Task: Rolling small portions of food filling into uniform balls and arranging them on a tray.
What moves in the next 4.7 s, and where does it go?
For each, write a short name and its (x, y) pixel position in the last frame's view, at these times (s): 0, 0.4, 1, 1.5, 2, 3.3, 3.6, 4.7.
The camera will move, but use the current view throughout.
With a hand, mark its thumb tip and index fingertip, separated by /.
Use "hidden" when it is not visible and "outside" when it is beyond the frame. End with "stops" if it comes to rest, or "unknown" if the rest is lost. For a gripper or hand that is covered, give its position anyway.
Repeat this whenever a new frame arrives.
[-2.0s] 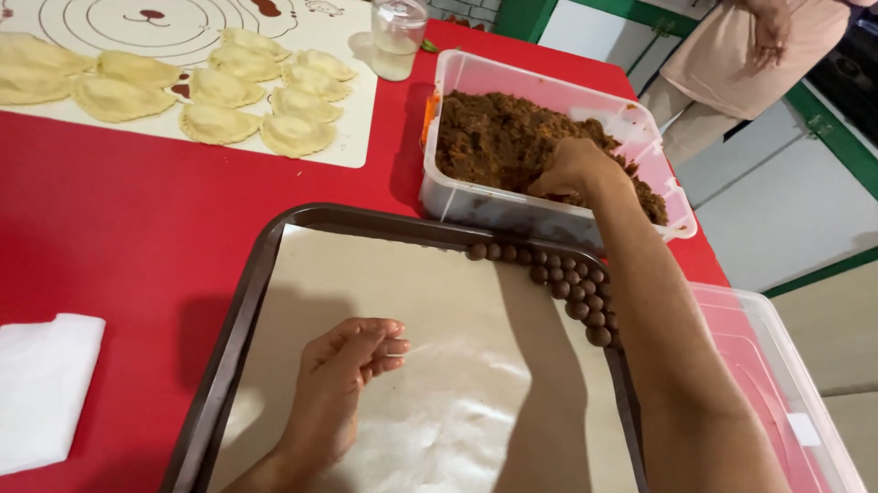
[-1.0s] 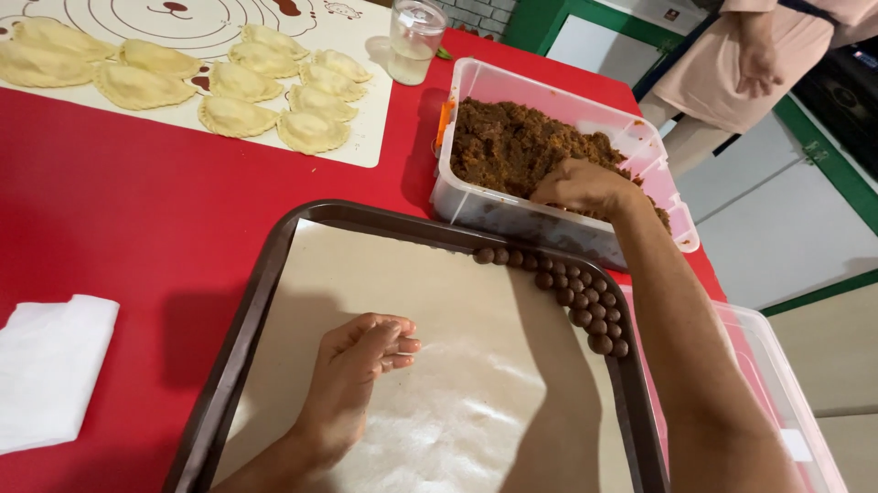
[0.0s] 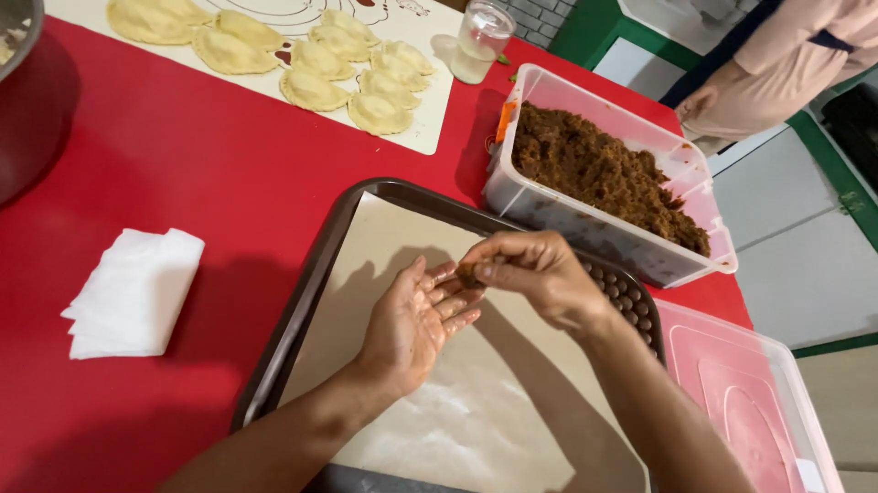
brown filling ball: (469, 275) (495, 252) (529, 222) (555, 199) (437, 354) (444, 359) (447, 368) (470, 344)
left hand: (421, 256)/(456, 266) (412, 253)/(448, 271) (422, 259)/(457, 277) (421, 262)/(459, 279) (436, 303)/(470, 314) (455, 323)/(457, 337) (463, 340)/(464, 345) (445, 312)/(475, 324)
right hand: (481, 268)/(469, 254) (596, 188)/(589, 178) (582, 192)/(590, 206) (561, 189)/(546, 192) (446, 378)/(439, 365) (642, 218)/(652, 224) (624, 213)/(626, 220) (627, 187)/(621, 188)

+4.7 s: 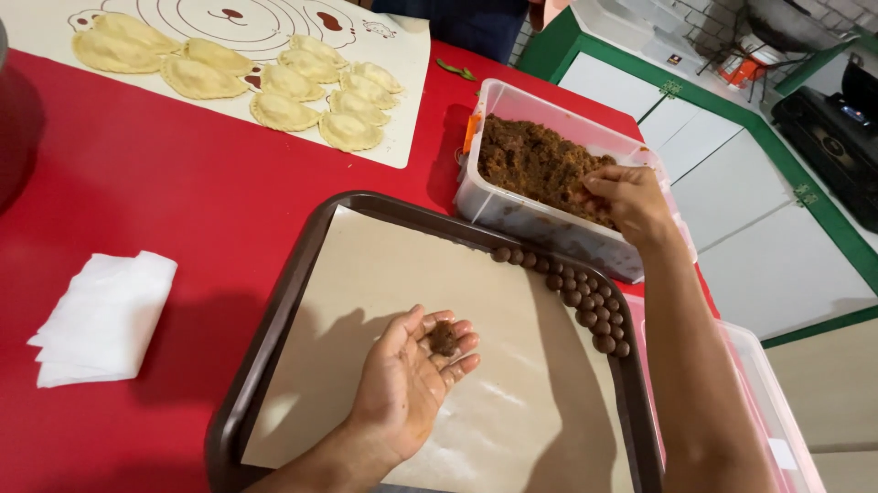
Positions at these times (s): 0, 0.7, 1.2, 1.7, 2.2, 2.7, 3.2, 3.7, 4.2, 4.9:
brown filling ball: (442, 338) (441, 322) (460, 361) (439, 359) (443, 381) (446, 401) (449, 420) hidden hidden hidden
left hand: (417, 309)/(446, 319) (408, 292)/(445, 293) (433, 313)/(466, 341) (423, 310)/(457, 303) (441, 419)/(419, 356) (405, 346)/(462, 306) (419, 329)/(473, 355) (451, 355)/(483, 359) (446, 334)/(512, 322) (429, 368)/(481, 312)
right hand: (586, 184)/(580, 185) (450, 326)/(443, 313) (520, 311)/(489, 237) (454, 321)/(426, 235) (379, 356)/(368, 275) outside/(335, 388) (508, 395)/(458, 290) (427, 408)/(418, 325) outside/(406, 381) (467, 458)/(422, 348)

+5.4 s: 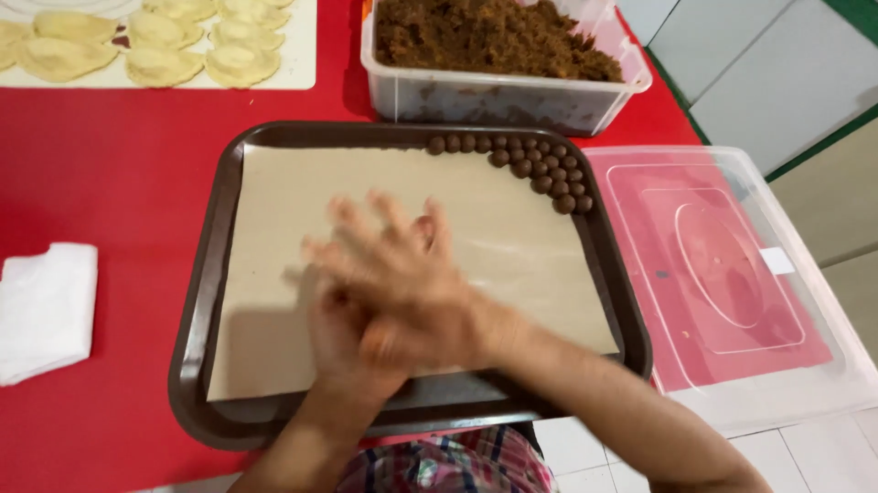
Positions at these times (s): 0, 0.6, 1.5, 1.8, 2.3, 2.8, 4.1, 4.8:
left hand: (326, 248)/(391, 233) (339, 320)/(314, 262) (345, 241)/(398, 231) (346, 245)/(403, 235) (349, 248)/(408, 238) (348, 249)/(403, 239) (367, 261)/(374, 258) (358, 277)/(408, 237)
right hand: (362, 336)/(300, 273) (366, 298)/(306, 232) (495, 69)/(500, 86) (498, 73)/(505, 83) (516, 79)/(507, 80) (490, 57)/(479, 57) (344, 263)/(305, 206) (361, 307)/(297, 219)

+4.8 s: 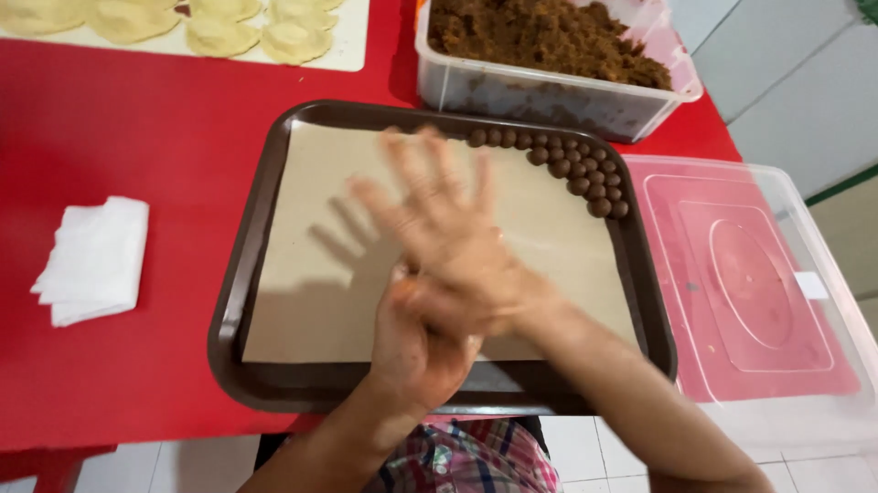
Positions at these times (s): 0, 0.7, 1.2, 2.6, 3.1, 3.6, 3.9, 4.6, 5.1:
left hand: (401, 257)/(451, 223) (378, 253)/(422, 209) (366, 254)/(413, 212) (384, 231)/(420, 224) (363, 334)/(348, 254) (372, 220)/(428, 201) (349, 282)/(375, 239) (350, 227)/(425, 200) (384, 231)/(448, 195)
right hand: (416, 283)/(363, 191) (371, 346)/(344, 227) (354, 336)/(328, 227) (373, 264)/(351, 200) (400, 264)/(385, 166) (387, 349)/(333, 249) (386, 347)/(336, 242) (388, 356)/(314, 273) (394, 281)/(375, 189)

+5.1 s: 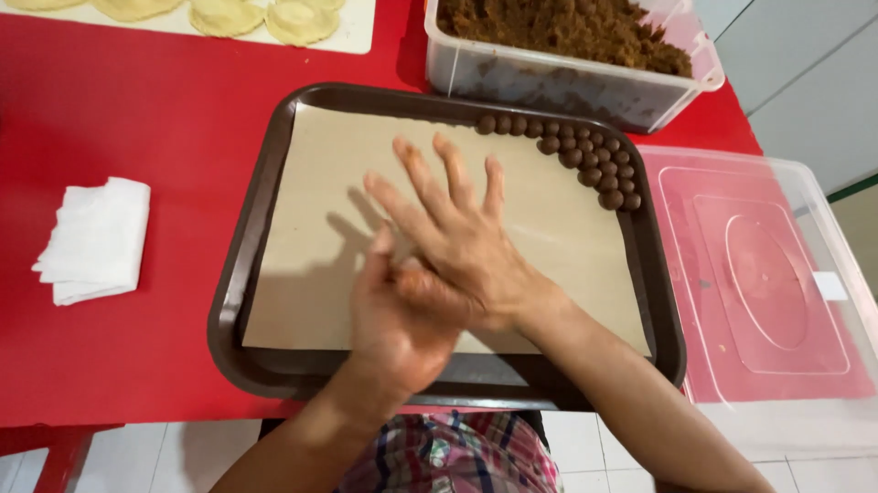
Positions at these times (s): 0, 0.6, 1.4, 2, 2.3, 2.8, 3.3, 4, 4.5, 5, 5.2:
brown filling ball: hidden hidden hidden (457, 313) (563, 245) (634, 220) (641, 215) stops
brown filling ball: (486, 125) (486, 125) (486, 125) (486, 125) (486, 125) (486, 125) (486, 125) (482, 136) (479, 144) (636, 229) (637, 233)
left hand: (388, 225)/(454, 188) (377, 218)/(447, 199) (409, 224)/(458, 224) (440, 250)/(483, 278) (548, 207)/(567, 237) (625, 175)/(595, 205) (622, 177)/(593, 196) (489, 150)/(481, 109) (482, 152)/(475, 140) (622, 240)/(630, 230) (623, 244)/(630, 232)
right hand: (397, 277)/(379, 181) (402, 369)/(359, 248) (433, 285)/(382, 178) (504, 301)/(511, 193) (677, 323)/(681, 263) (687, 327)/(671, 277) (685, 317)/(667, 273) (675, 322)/(660, 282) (668, 319)/(649, 286) (671, 322)/(648, 287) (678, 323)/(650, 289)

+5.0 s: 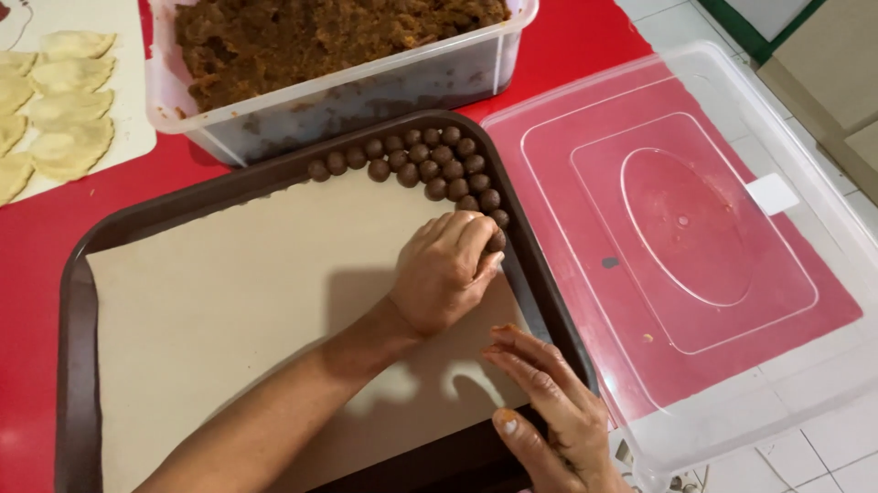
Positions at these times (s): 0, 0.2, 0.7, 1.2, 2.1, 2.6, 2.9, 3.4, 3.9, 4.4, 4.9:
brown filling ball: (318, 170) (318, 170) (318, 170) (325, 176) (520, 259) stops
brown filling ball: (336, 163) (336, 163) (336, 163) (336, 163) (336, 163) (336, 163) (340, 164) (355, 183) (527, 280) stops
left hand: (490, 254)/(487, 245) (500, 251)/(496, 240) (441, 220)/(436, 186) (342, 188)/(321, 165) (524, 277)/(517, 252) (363, 184)/(343, 156) (357, 179)/(329, 139) (365, 193)/(357, 175) (526, 290)/(526, 277) (472, 248)/(465, 206) (375, 188)/(360, 158)
right hand: (503, 414)/(486, 353) (508, 416)/(488, 356) (508, 417)/(489, 358) (504, 411)/(485, 358) (505, 415)/(488, 366) stops

